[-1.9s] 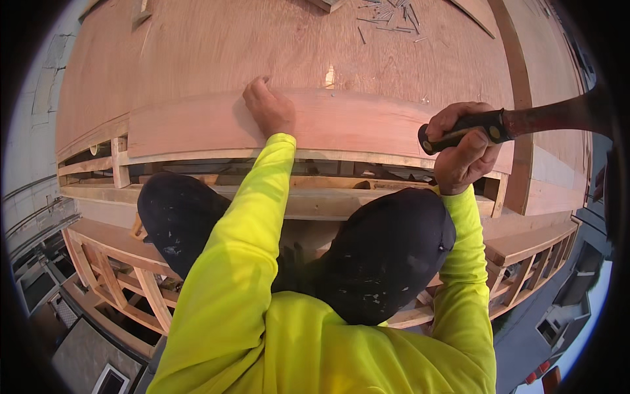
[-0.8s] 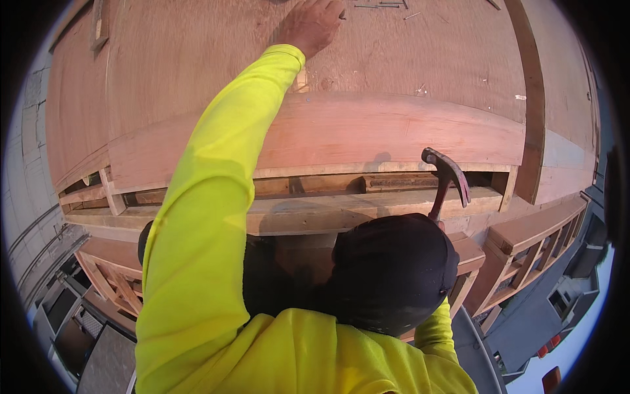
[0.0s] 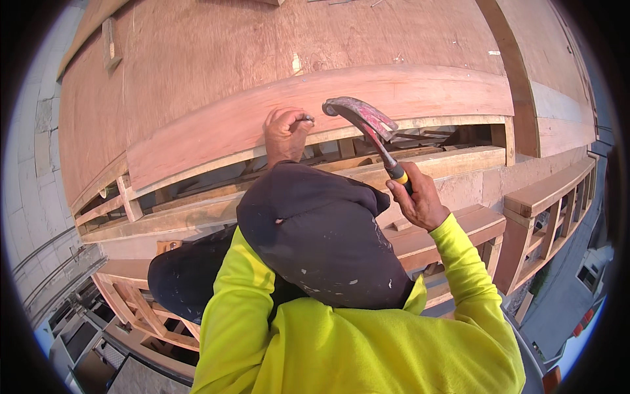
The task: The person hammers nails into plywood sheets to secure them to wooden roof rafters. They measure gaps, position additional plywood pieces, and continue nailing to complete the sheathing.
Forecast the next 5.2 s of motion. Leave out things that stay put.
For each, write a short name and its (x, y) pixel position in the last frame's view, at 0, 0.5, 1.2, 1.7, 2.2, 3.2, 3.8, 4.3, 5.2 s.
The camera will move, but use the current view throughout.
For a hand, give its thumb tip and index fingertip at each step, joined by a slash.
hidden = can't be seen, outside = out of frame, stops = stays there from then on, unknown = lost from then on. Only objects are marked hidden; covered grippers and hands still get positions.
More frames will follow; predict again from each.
claw hammer with red shaft and black-yellow grip: (380, 149) (361, 149) (370, 146) (357, 144) (343, 126) (566, 53) (539, 246) (461, 132) (345, 105)
left hand: (309, 122)/(307, 119) (312, 122)/(310, 119) (317, 122)/(313, 119) (282, 146)/(263, 104) (280, 147)/(264, 113) (278, 146)/(261, 107) (284, 139)/(271, 108) (199, 139)/(186, 168) (172, 162)/(189, 173)
right hand: (388, 184)/(394, 169) (375, 181)/(382, 159) (376, 179)/(384, 160) (378, 171)/(387, 156) (368, 159)/(377, 148) (407, 120)/(404, 103) (471, 181)/(455, 150) (449, 160)/(447, 153) (376, 116)/(379, 98)

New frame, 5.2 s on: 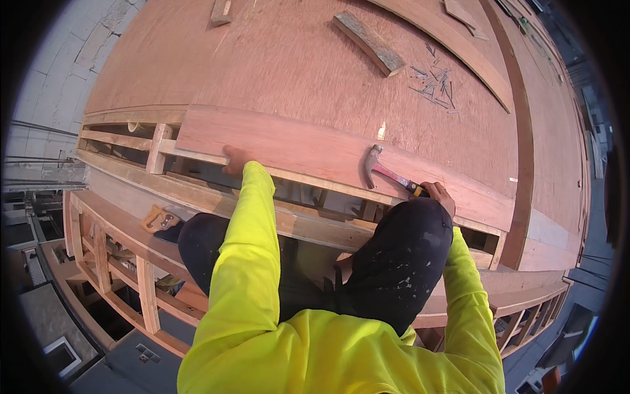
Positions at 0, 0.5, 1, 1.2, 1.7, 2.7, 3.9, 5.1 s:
claw hammer with red shaft and black-yellow grip: (399, 179) (399, 177) (399, 177) (399, 177) (399, 177) (378, 125) (214, 109) (196, 108)
steel nail: hidden hidden (427, 94) (438, 96) (374, 116) (190, 119) (193, 110) (195, 112)
left hand: (225, 148)/(230, 165) (221, 150)/(233, 165) (217, 156)/(230, 168) (220, 154)/(220, 176) (367, 119)/(371, 120) (189, 125)/(188, 124) (192, 112)/(191, 109) (194, 113)/(193, 111)
right hand: (414, 197)/(421, 184) (433, 110)/(432, 105) (427, 93)/(430, 95) (433, 92)/(437, 97) (377, 127)/(380, 109) (409, 145)/(409, 130) (235, 129)/(236, 117) (217, 118)/(205, 99)

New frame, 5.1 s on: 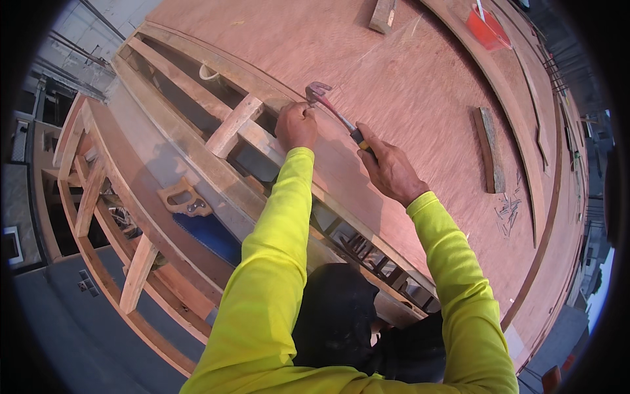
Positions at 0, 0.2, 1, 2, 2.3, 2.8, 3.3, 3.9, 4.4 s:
claw hammer with red shaft and black-yellow grip: (345, 122) (348, 108) (357, 108) (401, 158) (430, 215) (429, 220) (429, 220) (431, 210) (415, 214)
steel nail: hidden hidden hidden hidden hidden (494, 213) (472, 197) (283, 146) (275, 133)
left hand: (308, 108)/(307, 103) (303, 106)/(303, 98) (283, 111)/(268, 92) (277, 102)/(261, 87) (288, 150)/(262, 135) (280, 155)/(252, 142) (351, 184)/(340, 169) (290, 151)/(290, 147) (278, 135)/(276, 129)
right hand: (362, 153)/(361, 120) (361, 149)/(362, 115) (365, 149)/(363, 116) (404, 193)/(414, 164) (436, 238)/(446, 224) (496, 217)/(496, 212) (472, 206)/(469, 200) (432, 227)/(445, 212) (405, 236)/(410, 233)

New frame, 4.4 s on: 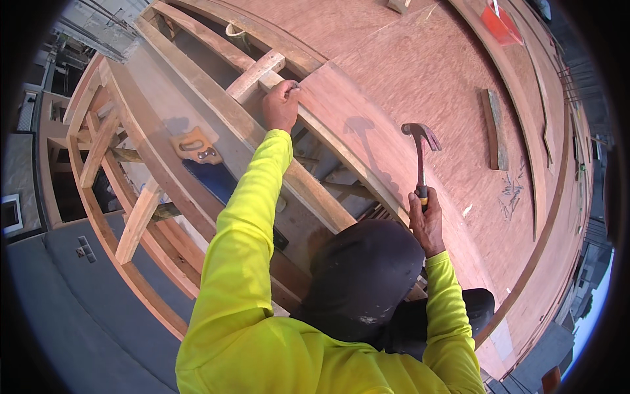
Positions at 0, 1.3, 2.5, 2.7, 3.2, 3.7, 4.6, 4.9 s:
claw hammer with red shaft and black-yellow grip: (420, 172) (338, 95) (330, 75) (341, 106) (322, 106) (434, 139) (464, 259) (465, 261)
left hand: (295, 89)/(294, 85) (329, 126)/(297, 127) (338, 129)/(333, 128) (345, 128)/(338, 131) (339, 130)/(330, 130) (331, 123)/(324, 131) (402, 91)/(390, 64) (413, 172)/(411, 139)
right hand: (410, 193)/(415, 193) (344, 120)/(348, 99) (339, 114)/(346, 107) (351, 132)/(359, 126) (331, 129)/(343, 125) (439, 171)/(444, 171) (461, 274)/(468, 270) (494, 238)/(495, 234)

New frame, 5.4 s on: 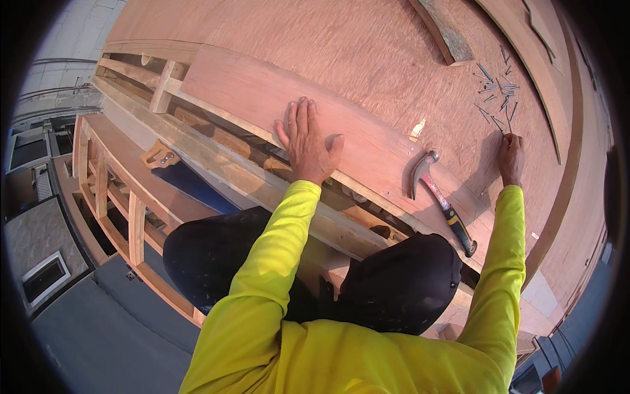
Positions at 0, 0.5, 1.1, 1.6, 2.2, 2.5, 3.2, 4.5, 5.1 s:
claw hammer with red shaft and black-yellow grip: (442, 201) (442, 201) (440, 196) (363, 174) (332, 157) (339, 149) (344, 114) (433, 191) (327, 110)
steel nail: (510, 128) (352, 188) (277, 141) (278, 152) (278, 151) (275, 152) (267, 158) hidden hidden
left hand: (338, 137)/(311, 102) (364, 165)/(362, 157) (290, 123)/(289, 118) (296, 132)/(295, 127) (297, 132)/(296, 127) (298, 132)/(296, 127) (263, 112)/(258, 122) (279, 104)/(276, 113) (274, 111)/(270, 120)
right hand: (505, 134)/(506, 129) (372, 161)/(371, 152) (443, 214)/(449, 207) (366, 200)/(371, 181) (341, 183)/(337, 150) (334, 182)/(333, 143) (343, 164)/(347, 111) (344, 176)/(354, 154) (332, 153)/(345, 142)

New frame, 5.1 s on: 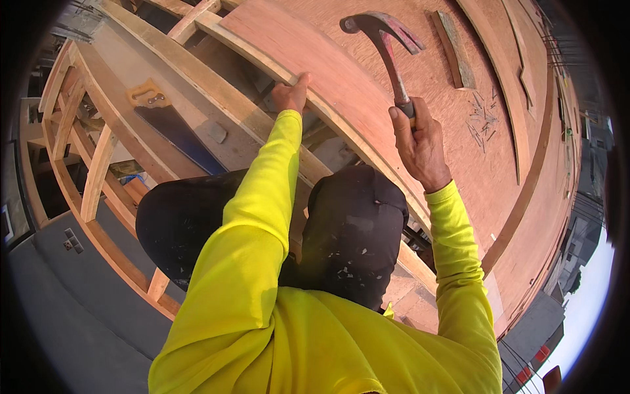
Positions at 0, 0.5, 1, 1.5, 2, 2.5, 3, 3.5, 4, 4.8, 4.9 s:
claw hammer with red shaft and black-yellow grip: (398, 86) (401, 136) (415, 146) (415, 146) (413, 144) (414, 133) (413, 102) (404, 107) (424, 77) (449, 60) (506, 119)
steel nail: hidden hidden (469, 129) (437, 120) (362, 70) (366, 71) (368, 74) hidden hidden hidden hidden
left hand: (313, 75)/(298, 84) (306, 73)/(294, 83) (286, 78)/(264, 86) (391, 116)/(401, 99) (364, 77)/(365, 70) (366, 77)/(366, 72) (368, 77)/(367, 74) (342, 71)/(346, 52) (330, 72)/(331, 48) (328, 74)/(327, 50) (334, 75)/(333, 51)
right hand: (395, 119)/(403, 114) (407, 156)/(416, 151) (475, 135)/(474, 130) (448, 129)/(449, 126) (423, 165)/(433, 152) (414, 160)/(418, 154) (413, 130)/(421, 121) (413, 128)/(421, 121) (425, 107)/(434, 103) (443, 98)/(444, 98) (440, 108)/(443, 106)

